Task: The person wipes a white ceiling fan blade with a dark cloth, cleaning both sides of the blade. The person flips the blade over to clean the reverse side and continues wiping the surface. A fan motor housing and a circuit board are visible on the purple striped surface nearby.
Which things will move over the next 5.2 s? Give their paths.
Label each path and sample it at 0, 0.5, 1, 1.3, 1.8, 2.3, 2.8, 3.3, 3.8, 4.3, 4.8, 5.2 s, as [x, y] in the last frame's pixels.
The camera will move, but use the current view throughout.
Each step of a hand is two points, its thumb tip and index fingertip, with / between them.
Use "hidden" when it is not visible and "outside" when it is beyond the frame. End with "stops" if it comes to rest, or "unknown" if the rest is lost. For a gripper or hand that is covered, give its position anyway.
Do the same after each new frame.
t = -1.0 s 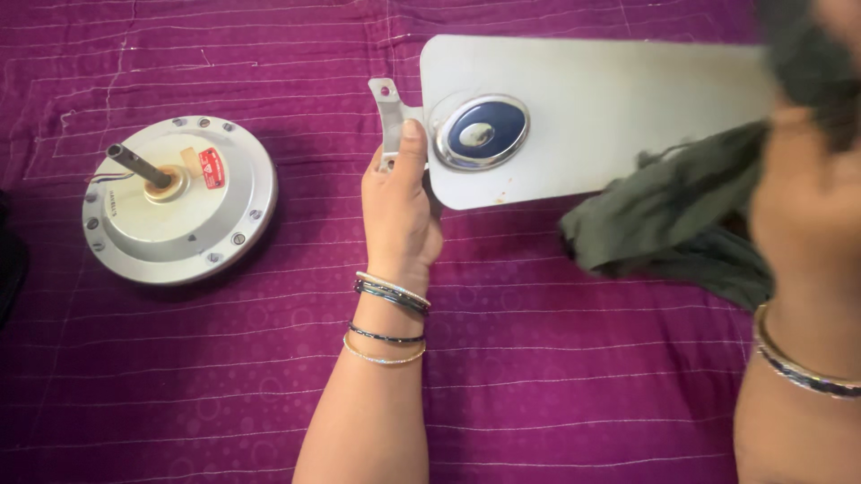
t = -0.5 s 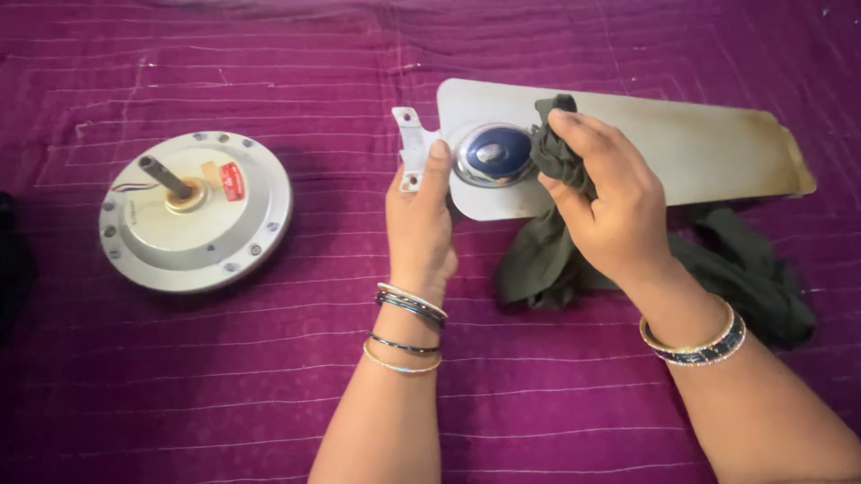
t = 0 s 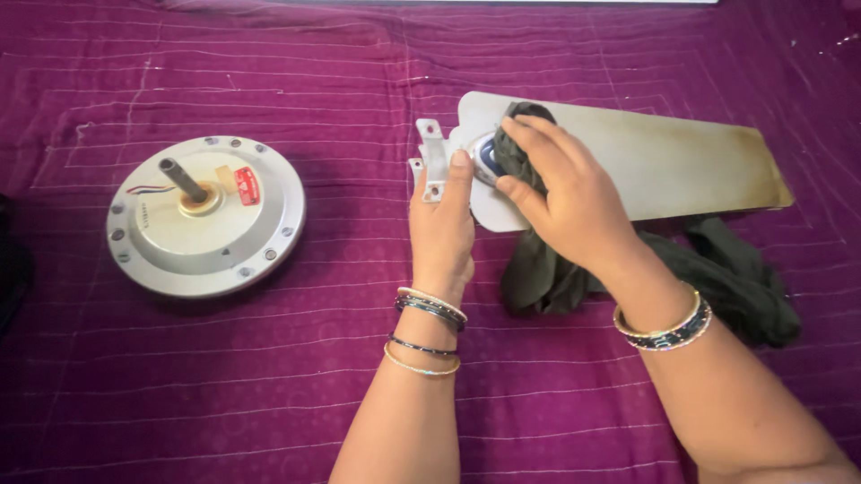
white ceiling fan blade with blue oval emblem: [630, 161] [634, 163] [645, 156] [630, 166] [638, 168] [640, 163] [621, 160] [617, 165] [627, 164] [613, 165] [614, 164] [607, 166]
dark green cloth: [552, 269] [658, 252] [653, 248] [653, 250] [649, 258] [655, 258] [650, 250] [658, 244] [651, 244] [642, 247] [650, 249] [643, 246]
left hand: [462, 156]/[467, 144] [481, 159]/[476, 150] [490, 158]/[484, 151] [472, 156]/[462, 145] [481, 159]/[469, 137] [483, 159]/[469, 138] [467, 163]/[457, 143] [462, 161]/[465, 149] [472, 157]/[487, 154] [475, 162]/[480, 162] [461, 162]/[464, 157] [456, 164]/[462, 159]
right hand: [501, 185]/[508, 125] [516, 226]/[518, 144] [510, 245]/[522, 136] [503, 234]/[534, 145] [512, 234]/[517, 200] [522, 221]/[535, 195] [513, 230]/[516, 209] [520, 222]/[504, 193] [506, 223]/[492, 196] [486, 254]/[486, 210] [522, 220]/[513, 214] [517, 219]/[508, 219]

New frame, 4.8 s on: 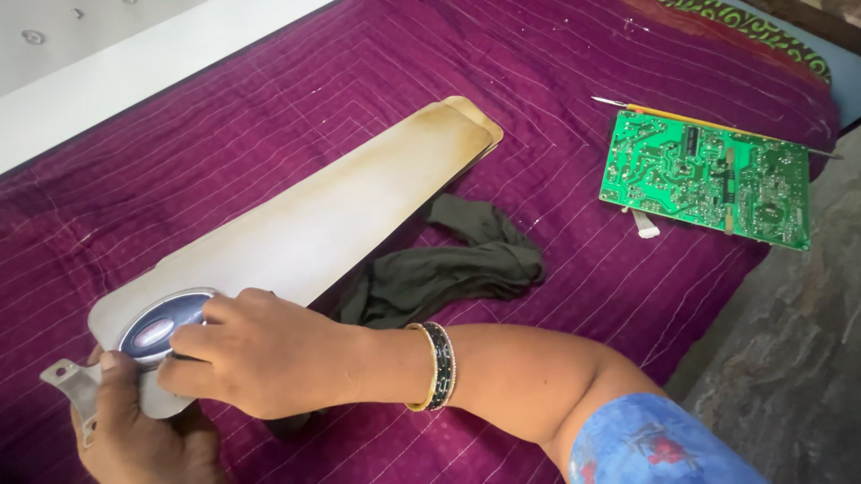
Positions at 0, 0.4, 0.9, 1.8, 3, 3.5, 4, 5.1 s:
white ceiling fan blade with blue oval emblem: [309, 231] [307, 234] [314, 230] [290, 244] [309, 254] [301, 258] stops
dark green cloth: [401, 278] [397, 277] [392, 280] [282, 398] stops
left hand: [103, 355]/[122, 333] [99, 358]/[126, 332] [98, 358]/[112, 332] [98, 362]/[90, 348] [90, 377]/[68, 385] [289, 350]/[247, 319] [271, 352]/[205, 309] [226, 351]/[148, 315]
right hand: [202, 381]/[189, 380] [201, 379]/[191, 386] [165, 343]/[155, 332] [623, 255]/[617, 223] unknown

